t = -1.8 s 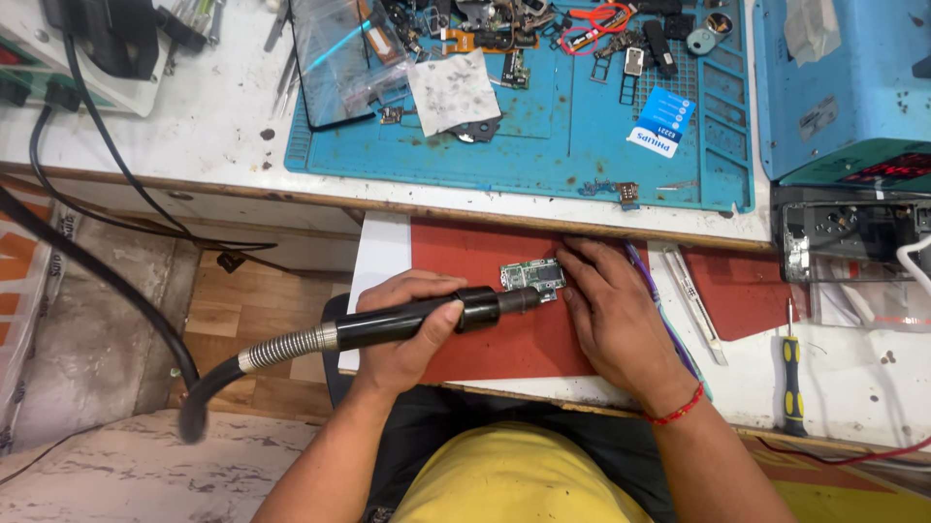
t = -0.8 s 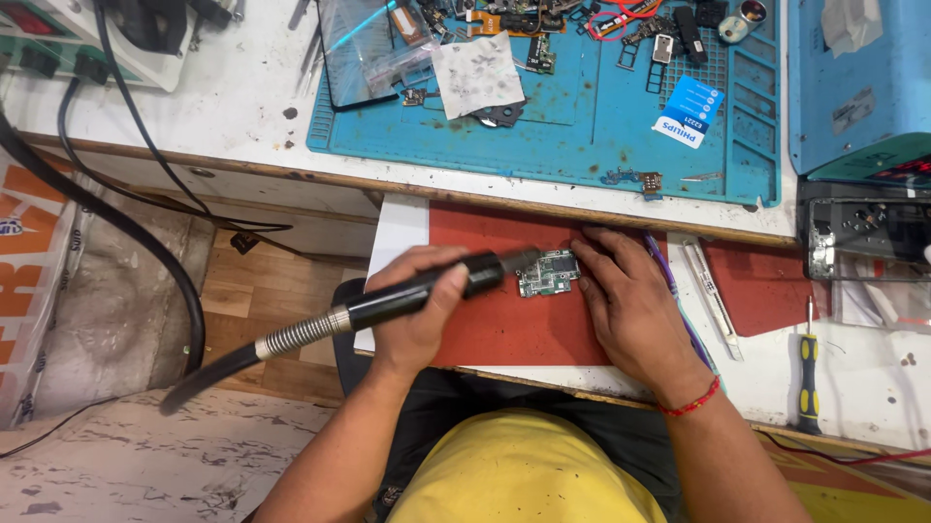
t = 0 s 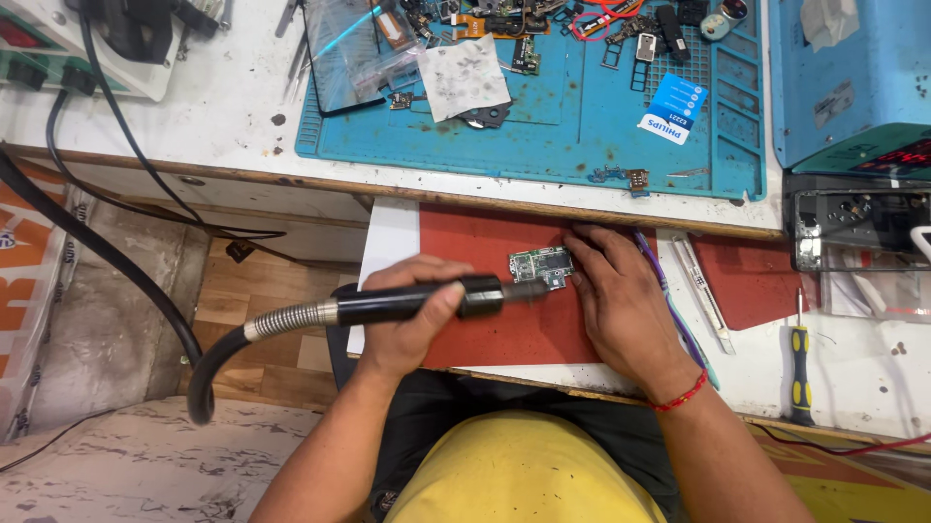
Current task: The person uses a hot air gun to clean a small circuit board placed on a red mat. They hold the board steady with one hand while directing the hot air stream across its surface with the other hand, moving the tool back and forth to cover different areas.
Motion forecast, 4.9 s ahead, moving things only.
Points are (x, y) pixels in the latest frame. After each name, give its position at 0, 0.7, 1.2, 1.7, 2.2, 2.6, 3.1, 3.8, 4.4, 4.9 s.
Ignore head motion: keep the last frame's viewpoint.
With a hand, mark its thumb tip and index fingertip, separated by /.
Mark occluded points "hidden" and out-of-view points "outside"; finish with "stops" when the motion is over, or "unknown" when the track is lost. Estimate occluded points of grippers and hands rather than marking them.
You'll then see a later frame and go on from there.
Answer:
black hot air gun: (419, 302) (429, 305) (424, 293) (416, 286) (414, 289) (412, 290) (415, 287) (419, 294) (411, 287) (408, 282)
left hand: (460, 291)/(463, 275) (474, 300)/(476, 280) (461, 276)/(459, 259) (449, 269)/(448, 252) (451, 273)/(452, 256) (446, 271)/(445, 254) (450, 267)/(452, 255) (457, 283)/(460, 266) (443, 268)/(445, 253) (442, 262)/(439, 246)

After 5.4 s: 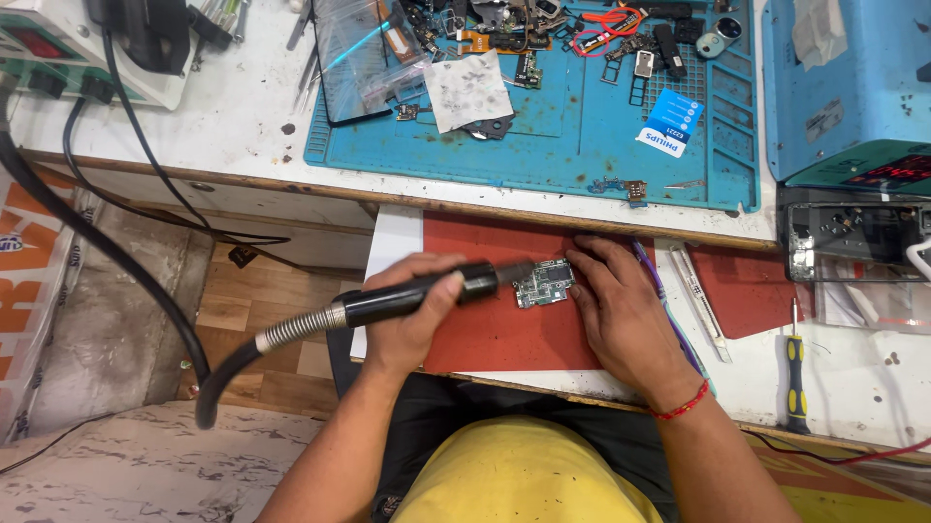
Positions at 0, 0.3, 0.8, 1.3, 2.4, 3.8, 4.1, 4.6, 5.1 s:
left hand: (456, 278)/(459, 263) (473, 302)/(473, 285) (475, 301)/(474, 282) (455, 281)/(453, 264) (463, 292)/(463, 272) (456, 282)/(456, 263) (468, 297)/(468, 278) (470, 296)/(470, 277) (453, 284)/(452, 269)

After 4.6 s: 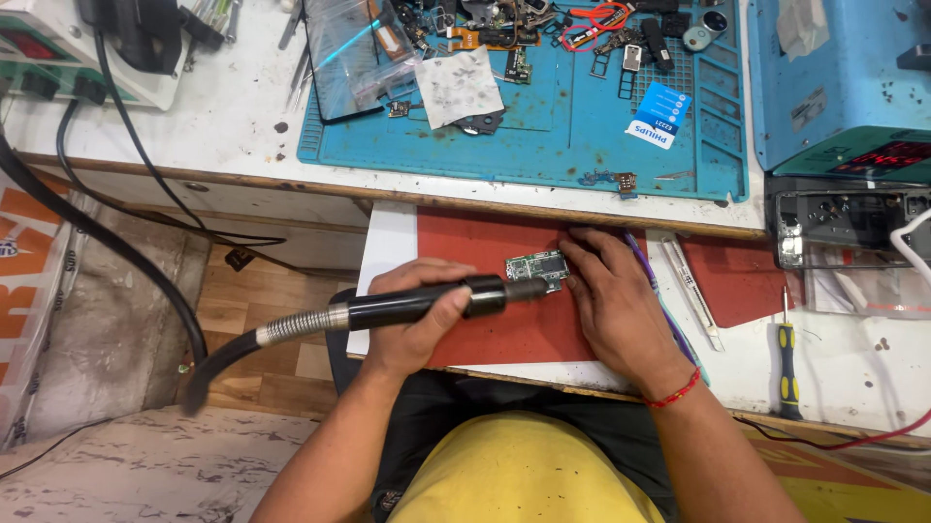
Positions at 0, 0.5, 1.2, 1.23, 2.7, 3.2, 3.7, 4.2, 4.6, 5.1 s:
black hot air gun: (426, 304) (416, 301) (421, 301) (413, 292) (407, 289) (412, 291) (418, 298) (428, 303) (414, 290) (417, 293)
left hand: (468, 294)/(467, 276) (451, 283)/(450, 268) (457, 287)/(459, 270) (454, 284)/(455, 267) (439, 269)/(436, 252) (445, 272)/(444, 257) (454, 286)/(457, 269) (470, 294)/(470, 276) (446, 273)/(445, 256) (452, 278)/(452, 260)

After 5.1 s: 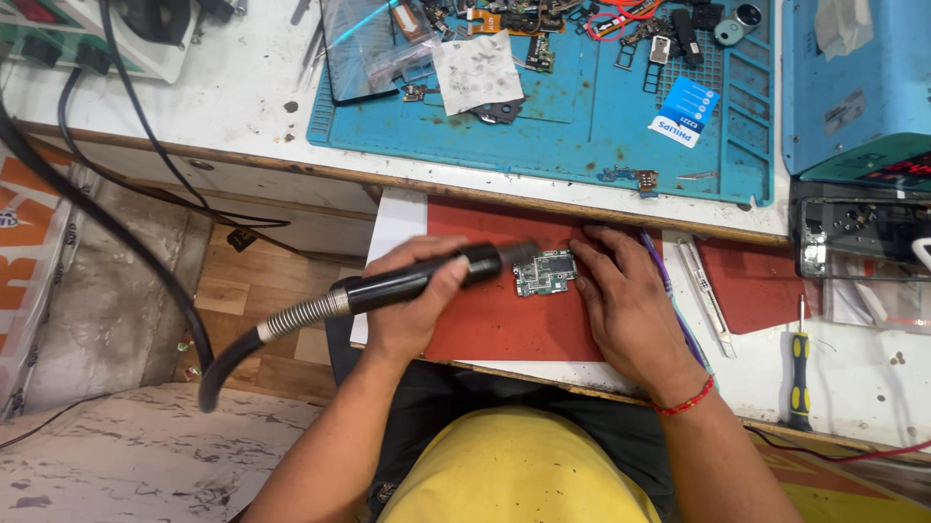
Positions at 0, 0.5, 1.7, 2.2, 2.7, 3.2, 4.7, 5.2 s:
black hot air gun: (423, 279) (426, 292) (424, 283) (425, 293) (422, 294) (428, 304) (424, 304) (425, 295)
left hand: (460, 266)/(460, 247) (468, 284)/(468, 264) (462, 268)/(464, 254) (463, 275)/(467, 263) (458, 270)/(456, 258) (464, 288)/(467, 270) (462, 283)/(456, 264) (460, 273)/(457, 257)
right hand: (580, 281)/(576, 242) (575, 284)/(569, 239) (576, 272)/(568, 229) (589, 273)/(568, 233) (583, 277)/(564, 237) stops

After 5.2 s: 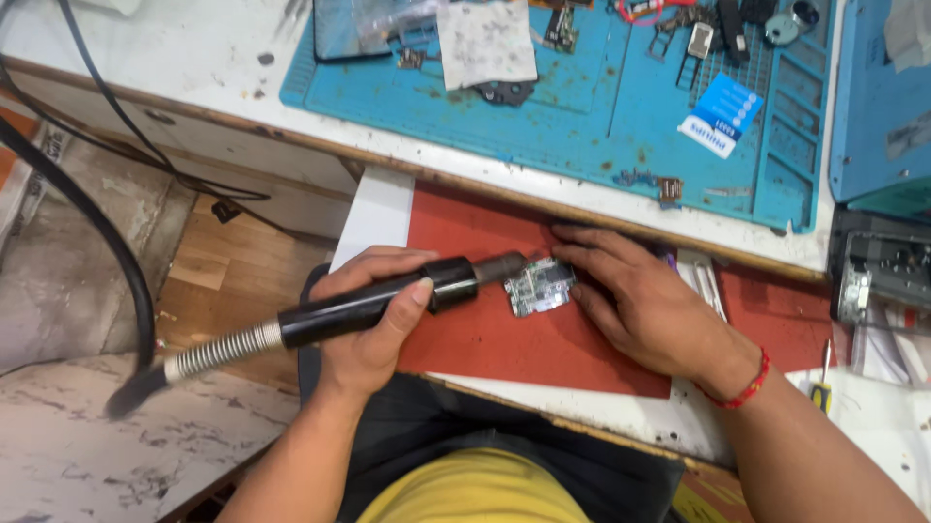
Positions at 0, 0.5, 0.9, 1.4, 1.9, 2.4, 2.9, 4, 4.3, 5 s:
black hot air gun: (381, 305) (390, 318) (376, 300) (381, 302) (383, 306) (395, 321) (394, 329) (397, 334) (392, 328) (391, 314)
left hand: (426, 283)/(426, 261) (439, 308)/(438, 282) (423, 279)/(417, 256) (429, 284)/(426, 263) (432, 288)/(432, 266) (447, 320)/(448, 287) (451, 330)/(448, 296) (452, 336)/(448, 299) (443, 320)/(438, 288) (435, 301)/(432, 277)

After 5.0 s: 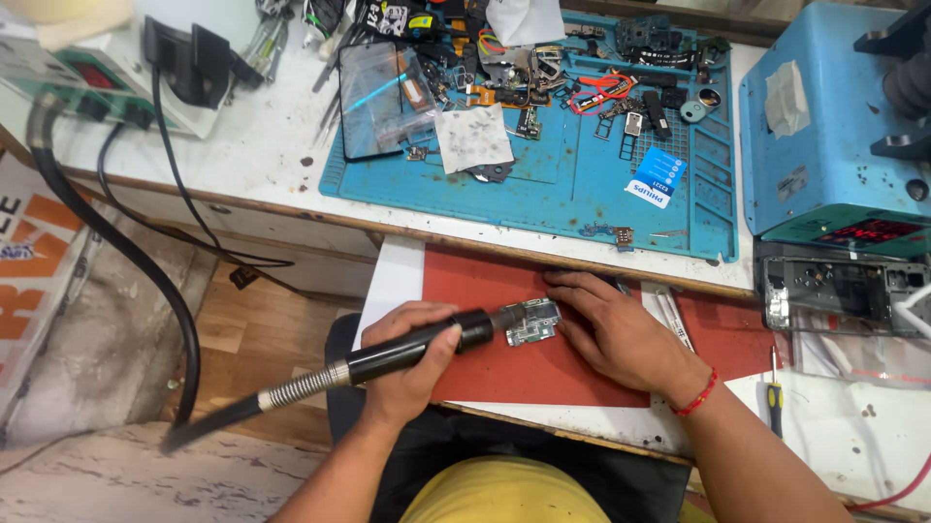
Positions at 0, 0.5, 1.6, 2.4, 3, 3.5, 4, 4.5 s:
black hot air gun: (420, 347) (410, 330) (413, 344) (415, 353) (419, 349) (425, 357) (425, 358) (409, 345)
left hand: (455, 333)/(450, 314) (445, 323)/(443, 303) (446, 335)/(443, 315) (455, 343)/(453, 323) (456, 345)/(458, 319) (469, 360)/(469, 332) (464, 357)/(463, 330) (442, 328)/(440, 314)

